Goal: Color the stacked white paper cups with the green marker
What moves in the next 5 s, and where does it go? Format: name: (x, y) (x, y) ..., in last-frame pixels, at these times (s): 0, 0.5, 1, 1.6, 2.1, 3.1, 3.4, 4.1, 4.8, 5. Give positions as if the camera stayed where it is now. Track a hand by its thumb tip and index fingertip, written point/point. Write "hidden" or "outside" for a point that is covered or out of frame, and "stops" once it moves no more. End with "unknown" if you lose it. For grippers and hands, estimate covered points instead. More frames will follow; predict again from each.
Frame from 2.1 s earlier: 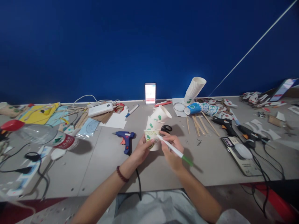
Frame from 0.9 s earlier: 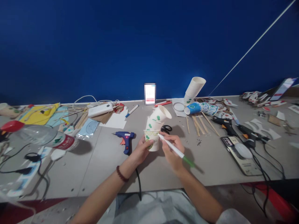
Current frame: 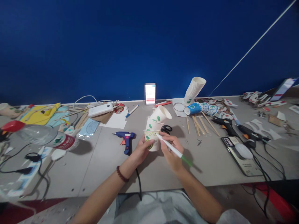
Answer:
stacked white paper cups with green markings: (155, 127) (155, 127) (155, 127) (149, 125) (143, 122) (148, 124) (149, 124) (152, 127) (150, 126) (150, 126)
white marker with green cap: (174, 150) (175, 150) (174, 150) (178, 148) (179, 148) (181, 147) (176, 147) (182, 143) stops
left hand: (154, 139)/(155, 130) (154, 139)/(155, 130) (155, 140)/(155, 130) (151, 136)/(154, 131) (144, 132)/(148, 129) (144, 136)/(156, 132) (144, 137)/(157, 133) (146, 140)/(157, 135) (143, 138)/(156, 132) (143, 138)/(156, 132)
right hand: (162, 142)/(163, 140) (162, 142)/(164, 141) (162, 142)/(163, 140) (170, 138)/(167, 136) (172, 140)/(173, 135) (173, 139)/(176, 132) (170, 140)/(171, 132) (174, 135)/(176, 129) stops

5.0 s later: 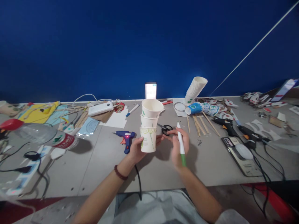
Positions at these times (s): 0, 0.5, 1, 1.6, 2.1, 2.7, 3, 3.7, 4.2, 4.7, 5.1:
stacked white paper cups with green markings: (150, 125) (151, 125) (143, 122) (142, 122) (144, 123) (144, 124) (145, 122) (149, 122) (150, 125) (153, 128) (156, 130)
left hand: (143, 137)/(157, 131) (146, 138)/(158, 133) (141, 133)/(151, 127) (139, 132)/(151, 128) (140, 135)/(153, 129) (139, 135)/(154, 130) (143, 134)/(152, 128) (141, 129)/(147, 126) (147, 132)/(146, 124) (146, 133)/(147, 125) (150, 135)/(149, 127)
right hand: (174, 136)/(175, 130) (173, 136)/(174, 130) (180, 136)/(182, 130) (177, 134)/(183, 127) (168, 134)/(174, 127) (172, 133)/(174, 127) (172, 134)/(173, 128) (177, 137)/(175, 132) (175, 141)/(175, 133) (166, 139)/(166, 138) (166, 139)/(166, 138)

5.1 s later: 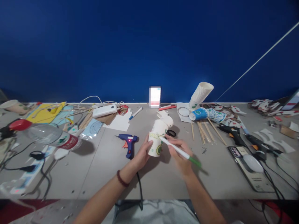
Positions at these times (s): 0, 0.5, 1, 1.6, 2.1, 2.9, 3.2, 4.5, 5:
white marker with green cap: (180, 151) (180, 151) (180, 151) (180, 152) (179, 153) (175, 155) (174, 156) (180, 151) (181, 150)
right hand: (169, 145)/(170, 144) (169, 145)/(170, 144) (169, 145)/(169, 145) (168, 146)/(169, 146) (167, 148)/(167, 147) (163, 152)/(164, 153) (161, 155)/(164, 157) (168, 146)/(168, 147) (169, 144)/(169, 144)

